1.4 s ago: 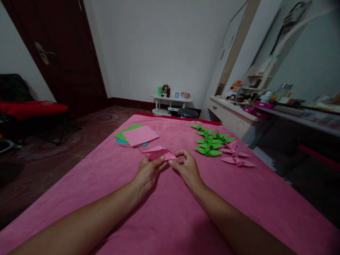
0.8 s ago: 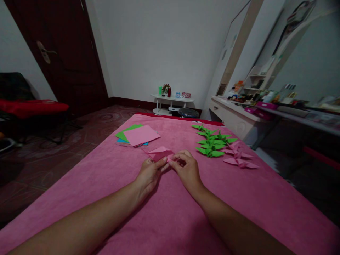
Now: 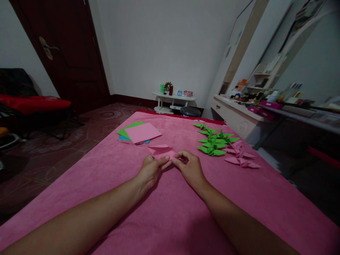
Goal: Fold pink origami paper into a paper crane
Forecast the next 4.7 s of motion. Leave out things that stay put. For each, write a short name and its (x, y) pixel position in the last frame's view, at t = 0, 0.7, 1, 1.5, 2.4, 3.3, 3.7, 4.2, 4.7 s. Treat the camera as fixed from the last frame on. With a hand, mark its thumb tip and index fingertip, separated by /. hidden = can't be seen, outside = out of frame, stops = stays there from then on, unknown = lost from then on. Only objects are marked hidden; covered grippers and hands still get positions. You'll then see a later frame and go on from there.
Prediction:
partly folded pink origami paper: (164, 152) (164, 152) (164, 152) (165, 152) (163, 152) (167, 156) (168, 158) (166, 158) (169, 161)

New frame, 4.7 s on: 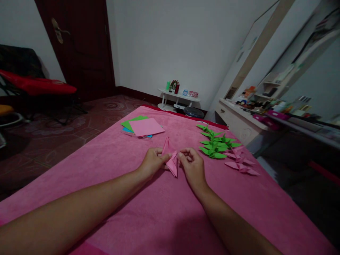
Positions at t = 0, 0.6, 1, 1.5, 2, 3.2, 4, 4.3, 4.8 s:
partly folded pink origami paper: (171, 158) (171, 154) (168, 152) (168, 152) (167, 153) (165, 149) (172, 160) (171, 161) (169, 161)
left hand: (175, 155)/(174, 157) (174, 152)/(172, 154) (170, 148)/(166, 151) (170, 149)/(167, 152) (168, 149)/(166, 152) (170, 150)/(166, 151) (176, 160)/(175, 161) (175, 162)/(174, 160) (176, 160)/(172, 161)
right hand: (180, 154)/(179, 154) (179, 156)/(180, 158) (173, 161)/(175, 157) (175, 157)/(175, 165) (172, 159)/(173, 164) (171, 163)/(167, 163) (178, 154)/(180, 157) (177, 155)/(179, 157) (176, 156)/(177, 158)

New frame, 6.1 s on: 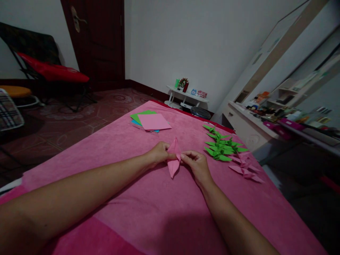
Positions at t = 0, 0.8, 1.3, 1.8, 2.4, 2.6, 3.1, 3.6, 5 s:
partly folded pink origami paper: (175, 158) (175, 159) (175, 164) (174, 169) (173, 172) (176, 166) (179, 146) (176, 144) (181, 158)
left hand: (181, 158)/(179, 158) (181, 158)/(178, 159) (180, 164)/(178, 165) (179, 170)/(176, 169) (179, 175)/(176, 173) (181, 172)/(182, 169) (175, 139)/(173, 141) (166, 127)/(170, 136) (180, 141)/(178, 152)
right hand: (182, 156)/(181, 156) (181, 156)/(182, 158) (181, 157)/(182, 159) (182, 157)/(184, 161) (180, 157)/(180, 159) (185, 153)/(186, 158) (189, 150)/(188, 152) (187, 152)/(186, 154) (187, 152)/(187, 158)

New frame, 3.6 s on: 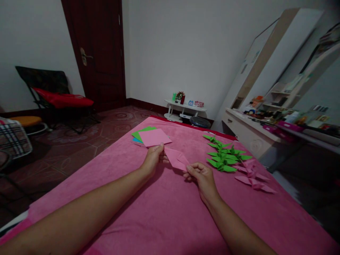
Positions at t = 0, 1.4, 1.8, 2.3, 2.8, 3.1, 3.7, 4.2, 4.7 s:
partly folded pink origami paper: (176, 159) (182, 174) (183, 170) (183, 168) (187, 169) (187, 169) (186, 166) (185, 164) (183, 171)
left hand: (165, 143)/(170, 151) (179, 156)/(179, 168) (184, 167)/(185, 173) (182, 167)/(180, 152) (180, 168)/(184, 158) (180, 169)/(184, 157) (180, 167)/(182, 160) (182, 167)/(183, 161) (183, 166)/(180, 154)
right hand: (188, 166)/(187, 169) (188, 167)/(189, 173) (190, 165)/(189, 170) (190, 166)/(192, 160) (196, 169)/(193, 170) (196, 168)/(193, 170) (195, 168)/(192, 170) (193, 168)/(191, 169) (189, 166)/(190, 163)

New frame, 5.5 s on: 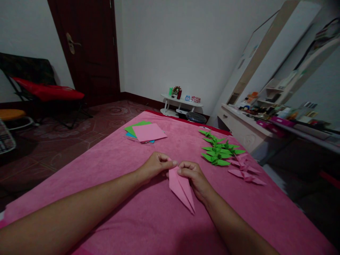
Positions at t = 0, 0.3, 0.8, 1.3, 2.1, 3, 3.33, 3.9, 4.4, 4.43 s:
partly folded pink origami paper: (181, 186) (183, 176) (185, 170) (185, 155) (181, 163) (181, 164) (179, 171) (181, 175) stops
left hand: (179, 163)/(174, 171) (175, 160)/(170, 170) (176, 164)/(172, 170) (175, 159)/(173, 162) (177, 161)/(176, 164) (178, 158)/(178, 165) (180, 163)/(179, 165) (181, 166)/(181, 171) (179, 164)/(178, 171) (179, 163)/(177, 171)
right hand: (179, 172)/(180, 175) (182, 166)/(183, 167) (188, 160)/(188, 163) (191, 156)/(193, 158) (191, 155)/(193, 164) (183, 160)/(185, 164) (181, 163)/(184, 168) (182, 164)/(183, 166) stops

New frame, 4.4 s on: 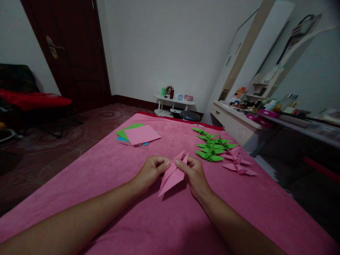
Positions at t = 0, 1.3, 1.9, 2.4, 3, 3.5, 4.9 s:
partly folded pink origami paper: (174, 174) (178, 185) (171, 165) (169, 171) (170, 158) (176, 163) (187, 164)
left hand: (172, 163)/(171, 171) (180, 177)/(172, 185) (172, 162)/(167, 171) (171, 161)/(168, 168) (163, 152)/(160, 158) (162, 161)/(159, 165) (177, 188)/(184, 166)
right hand: (177, 162)/(177, 164) (178, 163)/(181, 172) (176, 163)/(177, 168) (173, 165)/(175, 171) (179, 159)/(180, 158) (186, 159)/(182, 159) (167, 178)/(178, 159)

